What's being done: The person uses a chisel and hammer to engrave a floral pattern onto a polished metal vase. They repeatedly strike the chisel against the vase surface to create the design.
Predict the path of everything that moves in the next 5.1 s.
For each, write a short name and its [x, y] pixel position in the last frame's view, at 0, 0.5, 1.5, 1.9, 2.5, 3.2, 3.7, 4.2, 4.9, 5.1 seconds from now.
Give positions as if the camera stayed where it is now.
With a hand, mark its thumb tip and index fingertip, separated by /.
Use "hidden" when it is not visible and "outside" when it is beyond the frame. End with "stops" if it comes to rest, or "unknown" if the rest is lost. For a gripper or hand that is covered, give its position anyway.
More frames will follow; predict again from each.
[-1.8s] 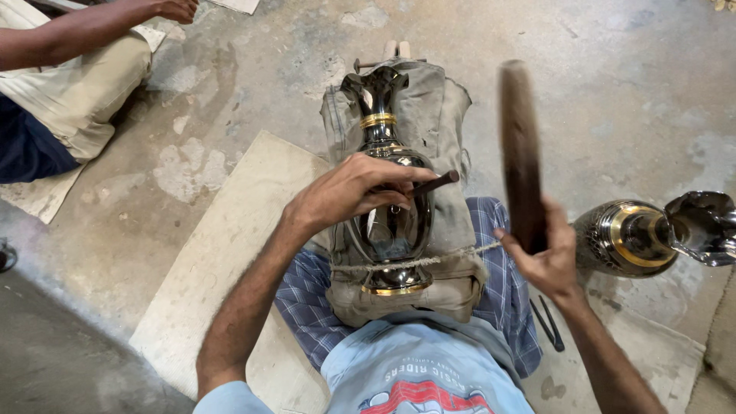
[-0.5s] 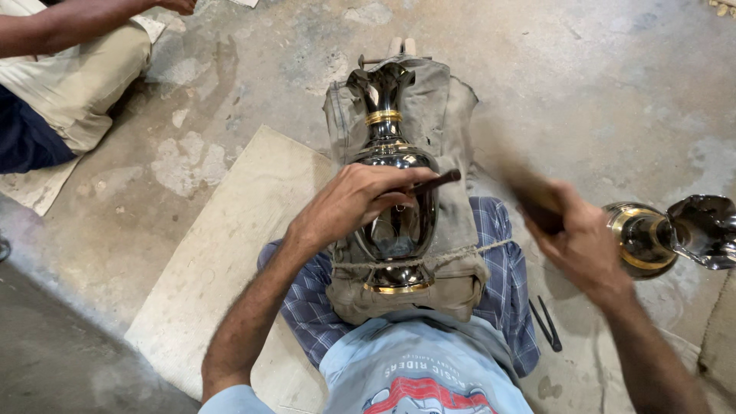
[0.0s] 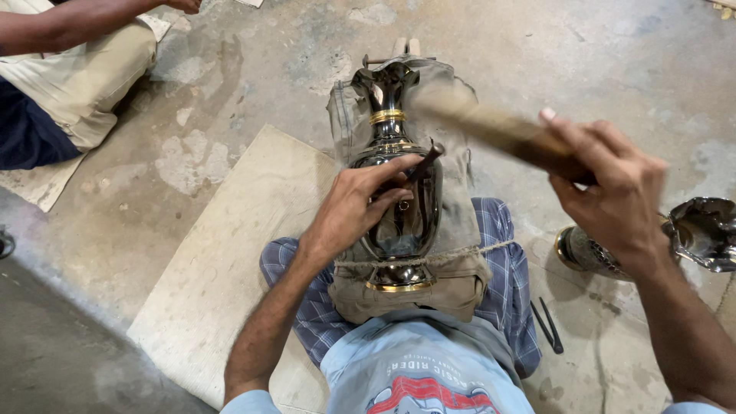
dark metal chisel: [422, 167] [402, 163] [362, 175] [394, 165] [419, 163] [440, 185] [445, 221] [434, 156] [444, 183] [445, 182]
long wooden mallet stick: [529, 140] [483, 102] [484, 104] [473, 96] [503, 137] [518, 178] [562, 266] [553, 241] [575, 202] [558, 197]
left hand: [406, 197]/[420, 157] [400, 193]/[396, 154] [389, 194]/[360, 166] [402, 190]/[389, 154] [412, 200]/[414, 156] [418, 208]/[443, 170] [410, 210]/[457, 212] [413, 184]/[434, 148] [411, 195]/[445, 175] [413, 194]/[442, 174]
right hand: [551, 152]/[556, 115] [513, 134]/[508, 79] [472, 99]/[407, 90] [491, 118]/[454, 61] [532, 159]/[526, 123] [536, 194]/[546, 168] [525, 221]/[540, 222] [458, 250]/[468, 242] [526, 227]/[543, 212] [525, 224]/[533, 210]

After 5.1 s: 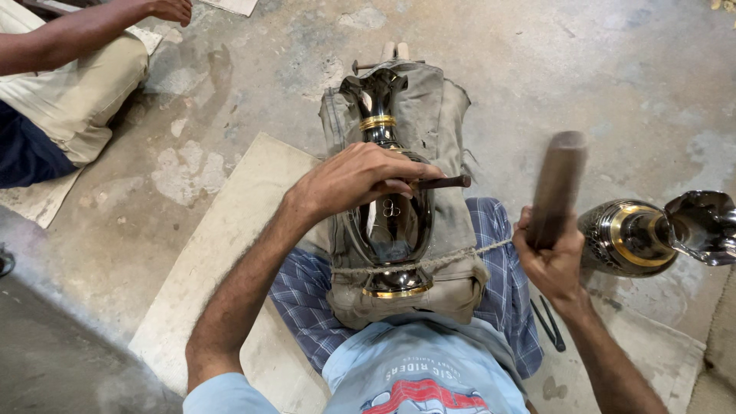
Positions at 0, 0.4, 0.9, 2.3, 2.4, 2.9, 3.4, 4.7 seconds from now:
dark metal chisel: [440, 183] [439, 179] [434, 168] [411, 160] [382, 157] [350, 175] [349, 182] [349, 176]
long wooden mallet stick: [555, 193] [530, 180] [561, 155] [517, 168] [521, 165] [519, 151] [419, 113] [412, 113]
left hand: [409, 196]/[438, 175] [405, 198]/[436, 177] [406, 192]/[431, 160] [397, 185]/[414, 152] [387, 175]/[382, 137] [383, 179]/[355, 167] stops
right hand: [523, 222]/[531, 207] [526, 215]/[539, 203] [525, 211]/[554, 182] [548, 213]/[546, 159] [550, 206]/[547, 152] [535, 163]/[495, 138] [434, 106]/[384, 87] [421, 120]/[359, 88]

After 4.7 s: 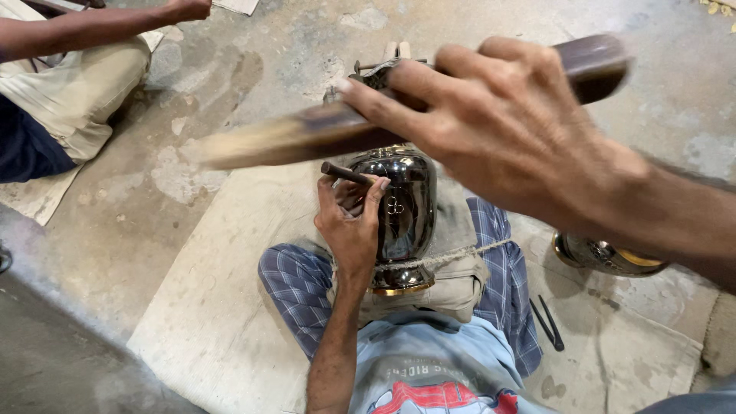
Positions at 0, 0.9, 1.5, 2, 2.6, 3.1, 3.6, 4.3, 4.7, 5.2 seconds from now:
dark metal chisel: [350, 175] [361, 162] [365, 157] [378, 158] [398, 149] [405, 150] [410, 155] [430, 165] [424, 159] [414, 156]
long wooden mallet stick: [414, 112] [474, 83] [496, 78] [502, 97] [487, 78] [503, 88] [517, 107] [561, 130] [507, 191] [485, 187]
left hand: [380, 179]/[354, 168] [385, 179]/[360, 155] [389, 177]/[365, 150] [392, 180]/[375, 150] [399, 183]/[391, 139] [399, 184]/[399, 139] [402, 188]/[405, 143] [411, 196]/[430, 152] [406, 192]/[428, 152] [402, 192]/[410, 145]
right hand: [423, 119]/[361, 86] [464, 72]/[418, 55] [483, 79]/[443, 63] [506, 98]/[461, 72] [530, 125]/[509, 60] [525, 143]/[524, 83] [524, 157]/[529, 103] [539, 186]/[561, 135] [526, 220]/[527, 178] [515, 223]/[499, 173]

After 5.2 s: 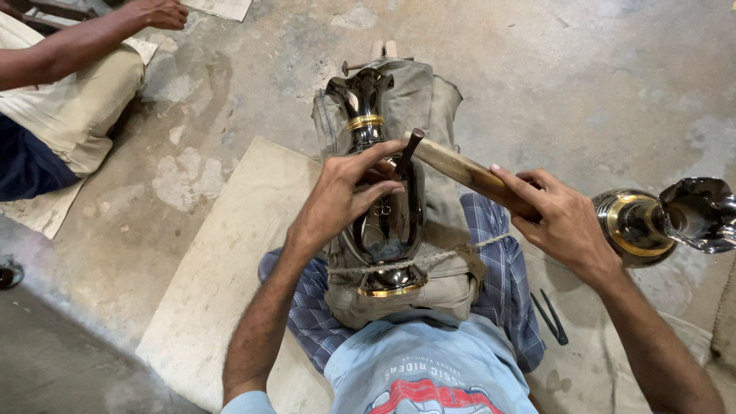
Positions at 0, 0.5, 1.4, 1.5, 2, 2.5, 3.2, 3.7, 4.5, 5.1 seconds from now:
dark metal chisel: [408, 154] [415, 159] [432, 175] [434, 177] [373, 154] [373, 152] [376, 157] [380, 161] [377, 166] [410, 153]
long wooden mallet stick: [483, 182] [517, 147] [510, 177] [559, 177] [481, 176] [509, 104] [496, 109] [501, 112] [488, 109] [507, 115]
left hand: [398, 191]/[404, 143] [400, 192]/[412, 149] [407, 198]/[434, 162] [405, 202]/[432, 165] [387, 177]/[369, 138] [386, 178]/[368, 141] [390, 178]/[374, 146] [392, 182]/[376, 149] [397, 185]/[376, 154] [404, 182]/[403, 143]
right hand: [515, 217]/[496, 167] [546, 175]/[549, 131] [529, 199]/[536, 165] [527, 196]/[544, 175] [510, 208]/[496, 163] [525, 124]/[509, 83] [506, 113]/[451, 91] [505, 113]/[458, 93] [499, 116]/[460, 88] [528, 144]/[518, 93]

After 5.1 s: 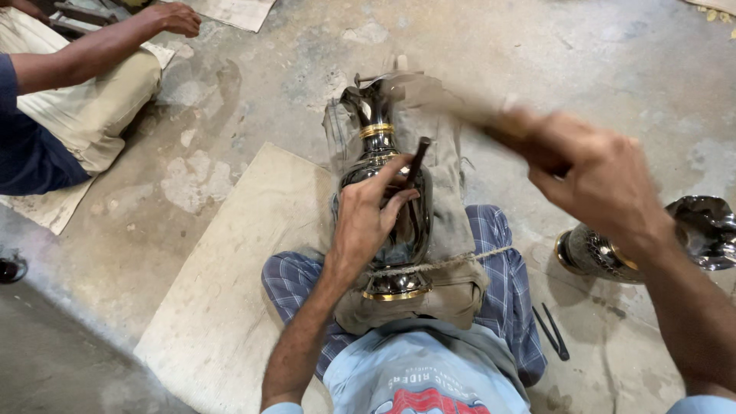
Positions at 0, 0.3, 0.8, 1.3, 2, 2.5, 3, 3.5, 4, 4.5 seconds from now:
dark metal chisel: [416, 163] [428, 165] [451, 183] [459, 207] [415, 163] [421, 167] [417, 166] [409, 165] [394, 175] [307, 191]
long wooden mallet stick: [512, 130] [505, 158] [523, 195] [521, 226] [501, 195] [529, 159] [536, 148] [537, 140] [535, 137] [475, 193]
left hand: [410, 192]/[410, 154] [420, 192]/[423, 153] [416, 205]/[446, 173] [429, 214]/[462, 194] [413, 197]/[412, 154] [412, 197]/[419, 155] [410, 195]/[414, 157] [404, 190]/[403, 158] [401, 190]/[392, 168] [315, 183]/[316, 176]
right hand: [532, 159]/[523, 110] [536, 194]/[525, 145] [536, 225]/[542, 183] [518, 248]/[536, 214] [517, 234]/[516, 187] [562, 177]/[550, 141] [550, 165]/[530, 127] [546, 155]/[509, 117] [540, 149]/[496, 121] [462, 229]/[445, 195]

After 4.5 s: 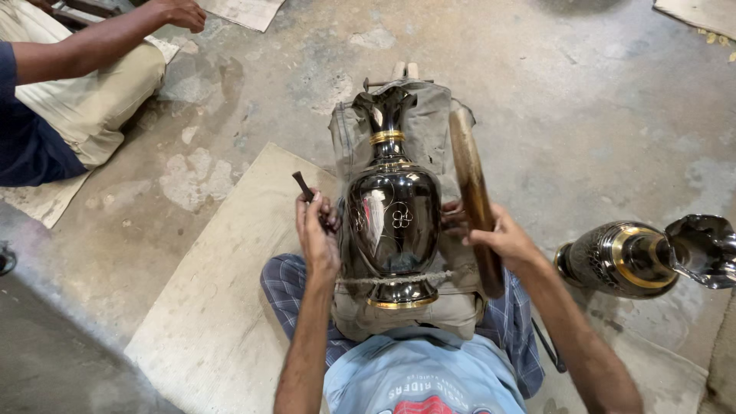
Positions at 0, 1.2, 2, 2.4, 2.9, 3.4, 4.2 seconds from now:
dark metal chisel: [308, 193] [327, 177] [307, 192] [388, 176] [417, 182] [430, 188] [387, 180]
long wooden mallet stick: [476, 201] [467, 204] [516, 248] [490, 191] [488, 186] [535, 146] [530, 149]
left hand: [317, 186]/[318, 179] [336, 161]/[342, 161] [313, 191]/[314, 180] [398, 206]/[384, 153] [403, 210]/[415, 171] [411, 214]/[431, 177] [397, 205]/[384, 172]
right hand: [462, 237]/[446, 202] [449, 228]/[440, 186] [447, 272]/[456, 261] [487, 245]/[493, 214] [504, 224]/[513, 180] [540, 192]/[554, 152] [534, 159]/[492, 128]

